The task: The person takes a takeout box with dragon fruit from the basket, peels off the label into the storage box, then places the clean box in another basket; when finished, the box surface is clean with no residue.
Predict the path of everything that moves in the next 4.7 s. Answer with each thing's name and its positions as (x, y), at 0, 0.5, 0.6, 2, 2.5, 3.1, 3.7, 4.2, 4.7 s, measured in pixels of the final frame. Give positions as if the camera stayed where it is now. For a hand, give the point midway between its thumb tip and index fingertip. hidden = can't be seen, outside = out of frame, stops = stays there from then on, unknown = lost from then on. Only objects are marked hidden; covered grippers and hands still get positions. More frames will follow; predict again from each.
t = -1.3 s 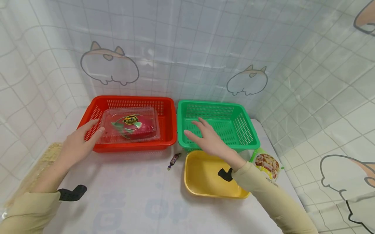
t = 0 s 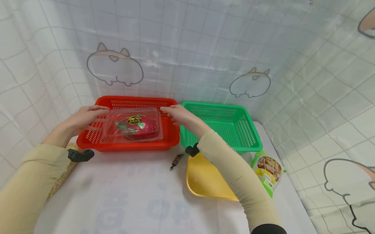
left hand: (101, 110) (103, 108) (103, 110) (106, 119) (107, 121) (107, 124) (106, 122) (108, 116) (107, 114)
right hand: (156, 111) (153, 108) (153, 108) (151, 120) (152, 122) (152, 126) (152, 126) (155, 123) (159, 119)

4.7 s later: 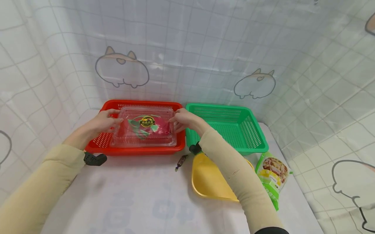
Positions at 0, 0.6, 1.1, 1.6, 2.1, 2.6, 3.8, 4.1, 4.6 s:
clear plastic box with dragon fruit: (145, 127) (144, 125) (142, 125) (138, 134) (135, 147) (133, 166) (133, 185) (135, 183) (135, 181)
round black and gold label sticker: (147, 122) (146, 119) (145, 119) (141, 128) (137, 142) (135, 161) (135, 181) (136, 179) (138, 176)
left hand: (114, 115) (111, 109) (108, 107) (103, 113) (100, 127) (98, 146) (103, 168) (104, 167) (108, 163)
right hand: (164, 119) (167, 112) (168, 112) (167, 119) (165, 131) (163, 148) (160, 167) (160, 166) (160, 164)

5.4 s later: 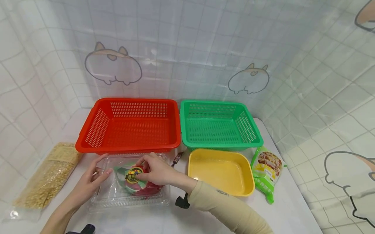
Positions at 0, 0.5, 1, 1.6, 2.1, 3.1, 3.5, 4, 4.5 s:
round black and gold label sticker: (134, 175) (134, 175) (134, 176) (134, 176) (134, 175) (138, 170) (148, 169) (178, 163) (191, 164)
right hand: (130, 174) (130, 175) (131, 171) (133, 173) (134, 172) (139, 168) (149, 166) (175, 159) (189, 164)

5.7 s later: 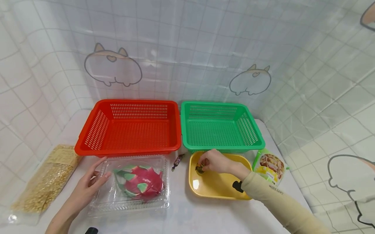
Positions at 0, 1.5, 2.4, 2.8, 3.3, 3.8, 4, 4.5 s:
right hand: (196, 169) (195, 169) (199, 171) (202, 169) (188, 168) (168, 173) (162, 172) (155, 171)

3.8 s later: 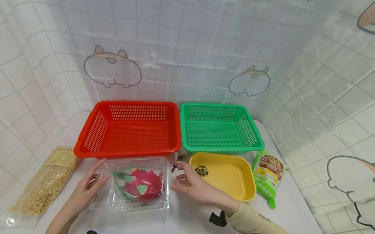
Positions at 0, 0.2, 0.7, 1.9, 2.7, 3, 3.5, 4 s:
clear plastic box with dragon fruit: (130, 185) (130, 185) (131, 185) (131, 185) (135, 187) (141, 186) (153, 184) (166, 182)
left hand: (100, 168) (100, 168) (98, 169) (99, 170) (97, 177) (104, 173) (115, 171) (128, 170)
right hand: (168, 175) (161, 173) (154, 173) (155, 173) (161, 174) (169, 172) (181, 169) (194, 165)

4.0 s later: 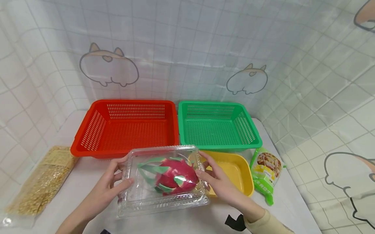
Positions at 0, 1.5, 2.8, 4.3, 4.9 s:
clear plastic box with dragon fruit: (163, 180) (199, 160) (214, 140) (216, 125) (217, 125)
left hand: (126, 169) (163, 153) (181, 130) (188, 115) (186, 113)
right hand: (192, 163) (225, 145) (236, 130) (237, 116) (235, 119)

